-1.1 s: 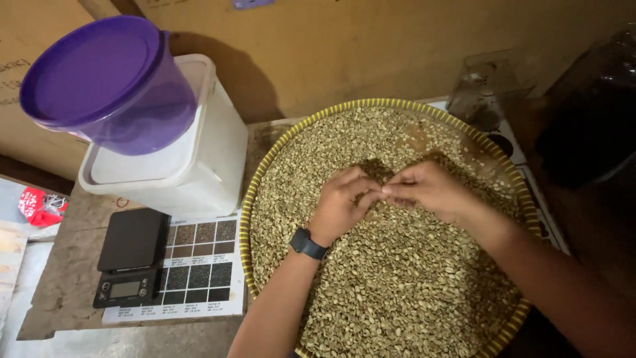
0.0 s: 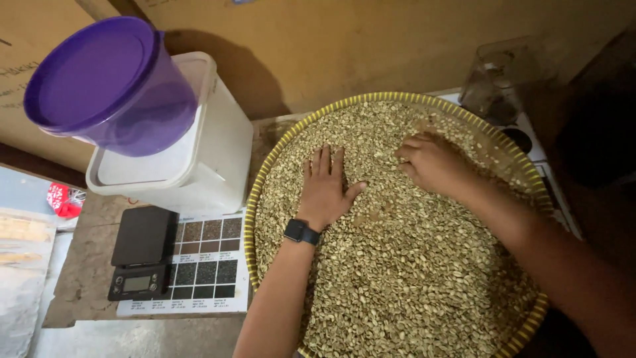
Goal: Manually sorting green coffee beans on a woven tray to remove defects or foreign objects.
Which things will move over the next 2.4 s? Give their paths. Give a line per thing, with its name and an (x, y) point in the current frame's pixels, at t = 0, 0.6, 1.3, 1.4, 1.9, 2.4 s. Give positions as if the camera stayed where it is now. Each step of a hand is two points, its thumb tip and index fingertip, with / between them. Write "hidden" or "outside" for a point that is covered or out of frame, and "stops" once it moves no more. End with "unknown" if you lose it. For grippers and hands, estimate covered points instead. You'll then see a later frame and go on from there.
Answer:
small pinch of defective coffee beans: (401, 160) (405, 157) (511, 79) hidden hidden hidden
left hand: (368, 182)/(339, 151) (369, 182)/(341, 151) (435, 274)/(444, 215) (437, 275)/(448, 228) (416, 253)/(432, 234) (358, 181)/(356, 163)
right hand: (405, 166)/(404, 158) (405, 155)/(406, 152) (515, 79)/(517, 73) (511, 80)/(515, 65) (407, 171)/(406, 169) (407, 176)/(405, 176)

